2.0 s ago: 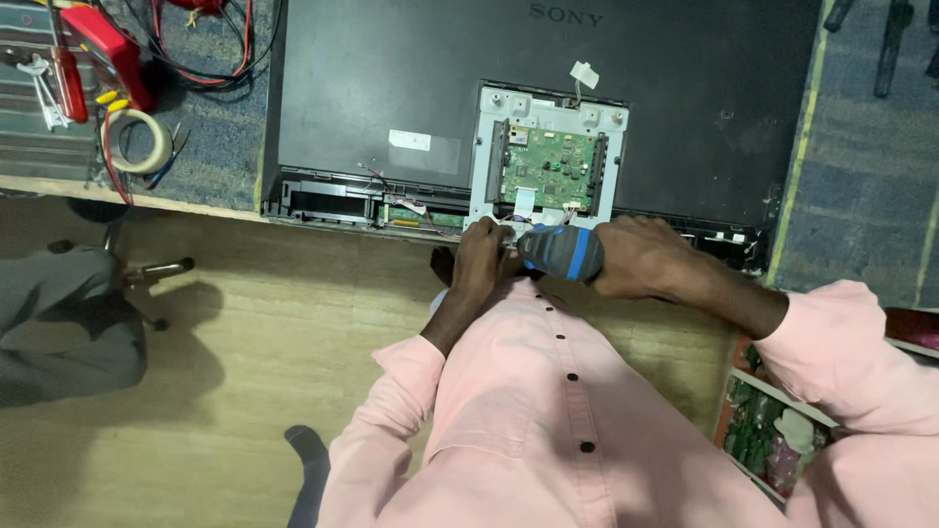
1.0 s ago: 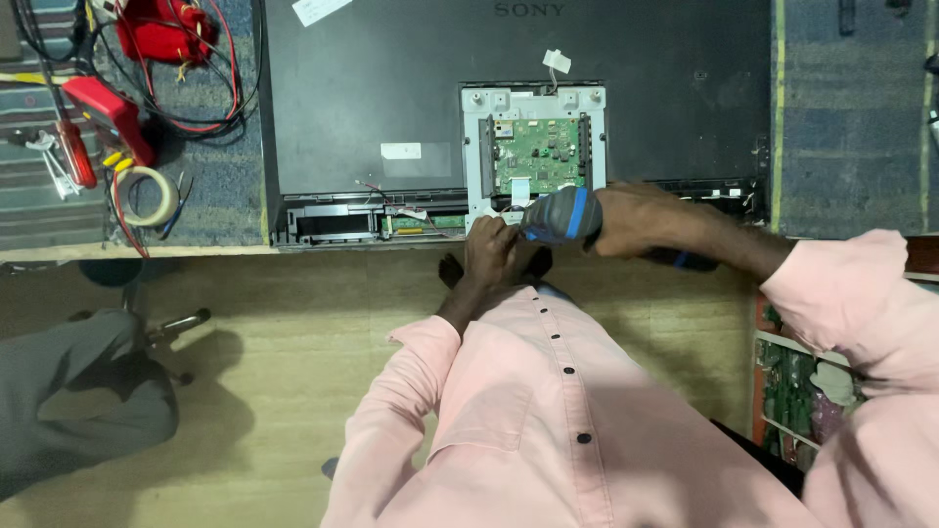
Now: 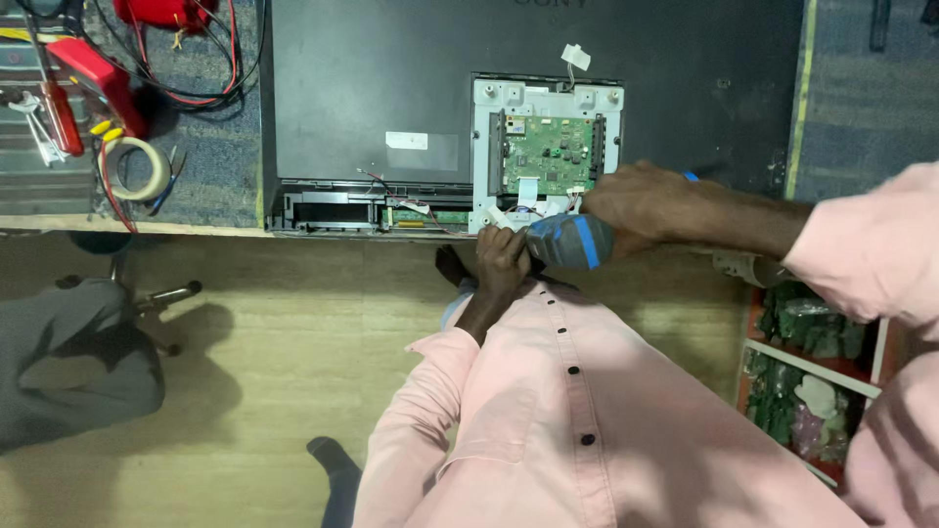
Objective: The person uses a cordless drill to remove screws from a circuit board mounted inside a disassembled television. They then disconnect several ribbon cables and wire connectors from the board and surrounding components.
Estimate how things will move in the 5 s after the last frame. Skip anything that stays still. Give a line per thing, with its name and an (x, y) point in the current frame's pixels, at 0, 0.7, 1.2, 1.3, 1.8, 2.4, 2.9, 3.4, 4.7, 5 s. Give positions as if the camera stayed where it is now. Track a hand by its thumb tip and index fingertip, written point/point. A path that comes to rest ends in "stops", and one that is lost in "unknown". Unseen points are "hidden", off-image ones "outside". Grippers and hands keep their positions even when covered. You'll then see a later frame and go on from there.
blue and black cordless drill: (572, 241) (597, 234) (629, 218) (634, 198) (609, 263) (598, 270) (598, 273) (588, 247) (643, 239) (716, 237)
left hand: (524, 244)/(525, 228) (532, 250)/(531, 201) (578, 230)/(575, 181) (571, 213)/(567, 161) (538, 247)/(507, 181) (528, 240)/(488, 190) (531, 242)/(487, 190) (526, 244)/(500, 199) (509, 233)/(515, 225) (446, 197)/(458, 204)
right hand: (618, 264)/(607, 220) (602, 278)/(605, 252) (604, 265)/(604, 251) (602, 239)/(582, 240) (606, 299)/(607, 274) (605, 302)/(619, 293) (597, 303)/(610, 290) (593, 281)/(605, 265) (614, 284)/(614, 251) (678, 277)/(685, 262)

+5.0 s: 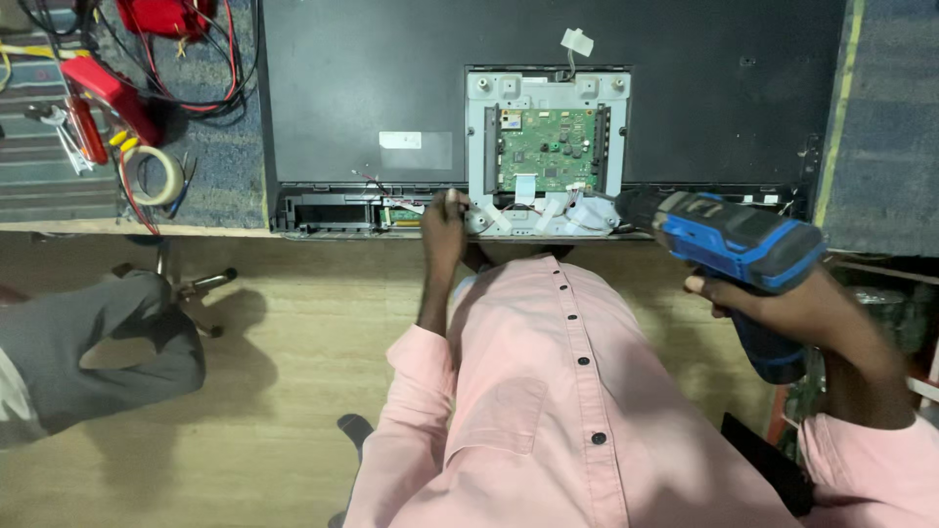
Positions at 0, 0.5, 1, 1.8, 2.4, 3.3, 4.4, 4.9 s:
blue and black cordless drill: (737, 246) (766, 252) (779, 249) (797, 257) (798, 254) (935, 211) (907, 174) (883, 178)
left hand: (453, 195)/(467, 202) (476, 209)/(460, 228) (470, 213)/(463, 229) (467, 208)/(463, 219) (473, 213)/(471, 222) (495, 193)/(479, 189) outside outside
right hand: (690, 290)/(701, 272) (718, 291)/(720, 273) (726, 282)/(730, 267) (741, 289)/(742, 264) (745, 281)/(747, 249) (909, 234)/outside (916, 201)/outside (894, 209)/(928, 177)

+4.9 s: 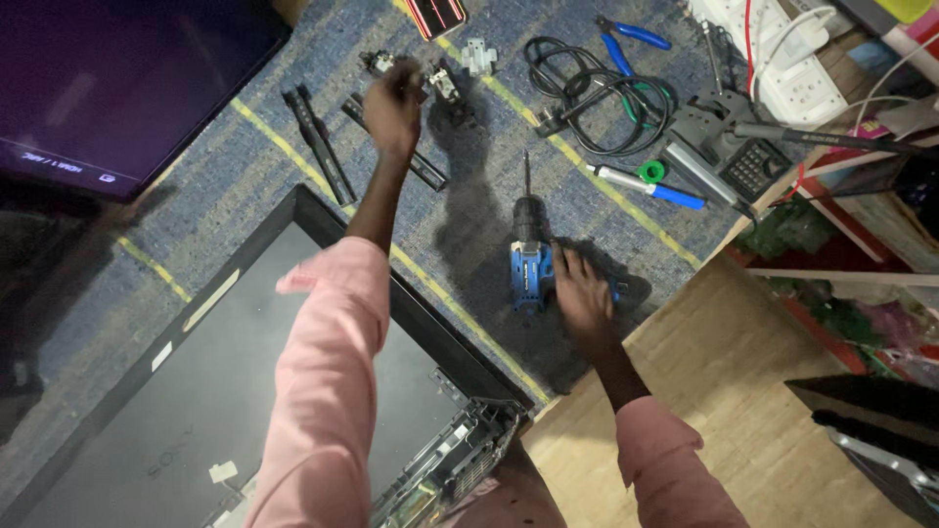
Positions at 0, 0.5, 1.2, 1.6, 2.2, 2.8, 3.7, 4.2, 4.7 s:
blue and black cordless drill: (537, 268) (526, 252) (559, 242) stops
left hand: (414, 82)/(414, 71) (304, 418)/(313, 401) outside outside outside outside outside outside outside
right hand: (568, 286)/(559, 246) (548, 278)/(543, 227) (379, 514)/(376, 501) outside outside outside outside outside outside

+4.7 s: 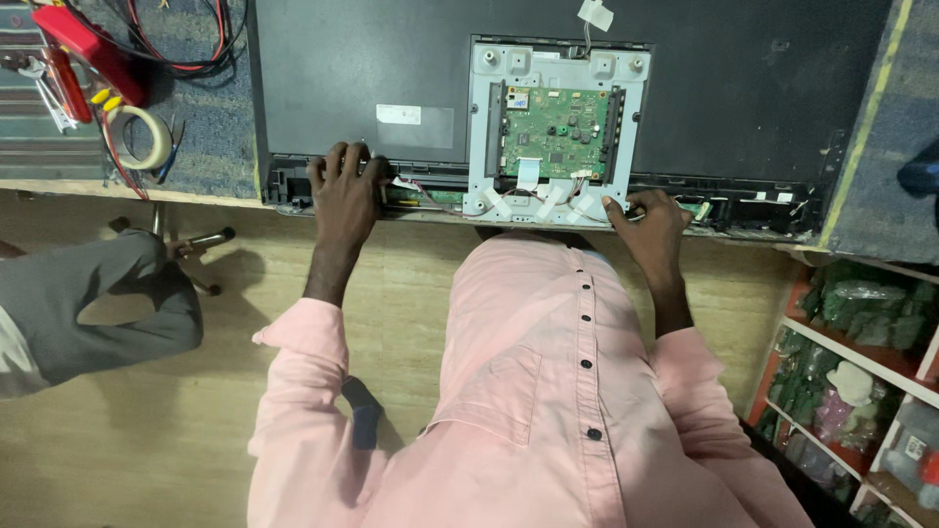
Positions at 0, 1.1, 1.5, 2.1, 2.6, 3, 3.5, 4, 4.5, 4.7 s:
red and black wire with white tape: (406, 185) (422, 210) (428, 235) (499, 252) (520, 223) (584, 218) (576, 209) (577, 210) (579, 225) (581, 225)
grey-white wire with connector: (684, 206) (684, 206) (684, 206) (684, 206) (684, 206) (687, 219) (685, 215) (681, 208) (695, 220) (716, 225)
left hand: (381, 176)/(378, 165) (417, 234)/(408, 209) (416, 249)/(421, 253) (489, 260)/(495, 264) (556, 233)/(563, 234) (678, 230)/(669, 205) (670, 220)/(673, 194) (664, 210)/(671, 195) (673, 225)/(675, 213) (678, 233)/(674, 224)
right hand: (605, 203)/(626, 205) (607, 203)/(628, 204) (624, 197)/(632, 202) (554, 265)/(549, 258) (716, 223)/(721, 212) (707, 202)/(715, 201) (717, 207)/(711, 195) (705, 214)/(701, 203) (728, 224)/(732, 211) (773, 219)/(784, 213)

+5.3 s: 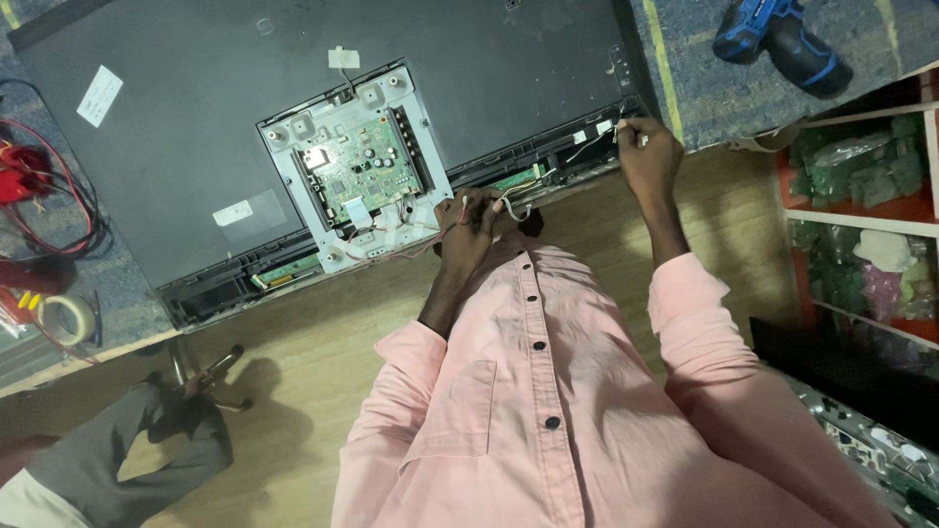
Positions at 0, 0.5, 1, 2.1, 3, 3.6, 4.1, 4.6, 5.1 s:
grey-white wire with connector: (555, 172) (557, 175) (559, 171) (558, 175) (563, 177) (578, 173) stops
left hand: (500, 206)/(494, 196) (503, 213)/(499, 205) (504, 210)/(498, 203) (503, 213)/(500, 207) (504, 212)/(501, 205) (504, 205)/(500, 199) (504, 199)/(498, 195) (503, 198)/(498, 195) (502, 185)/(495, 171)
right hand: (624, 126)/(625, 124) (610, 119)/(621, 125) (624, 121)/(626, 124) (617, 107)/(634, 108) (650, 114)/(640, 104) (653, 117)/(636, 109) (645, 114)/(637, 105) (651, 114)/(633, 103) (644, 117)/(632, 105)

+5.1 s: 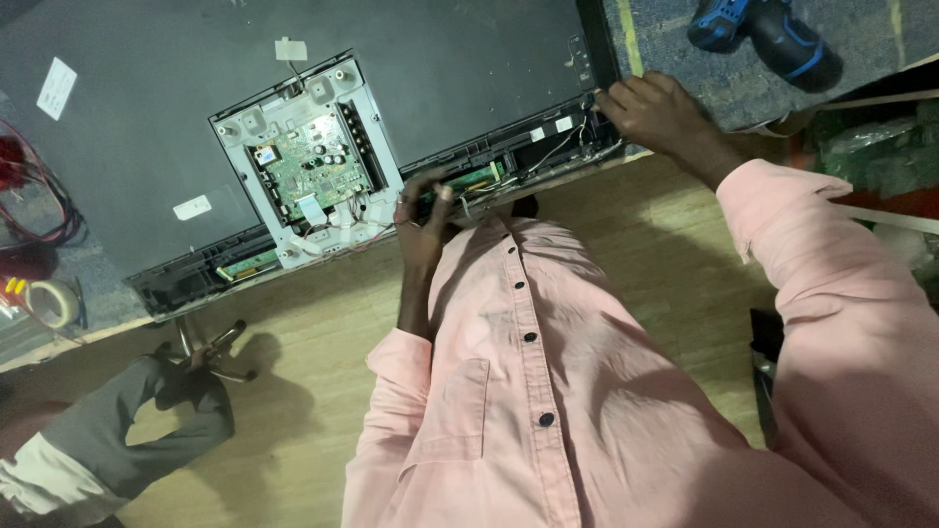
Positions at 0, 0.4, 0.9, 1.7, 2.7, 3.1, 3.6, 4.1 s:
grey-white wire with connector: (531, 170) (472, 195) (483, 187) (477, 193) (476, 190) (480, 182) (492, 159) (496, 151)
left hand: (448, 188)/(444, 171) (543, 141)/(539, 131) (576, 118)/(564, 118) (565, 124)/(559, 114) (568, 122)/(560, 108) (587, 107)/(576, 98) (593, 89)/(586, 87) (590, 84)/(581, 82)
right hand: (615, 104)/(602, 92) (609, 107)/(597, 98) (593, 113)/(607, 107) (591, 113)/(589, 106) (584, 120)/(585, 109) (602, 103)/(611, 97) (612, 88)/(625, 74) (609, 87)/(614, 76)

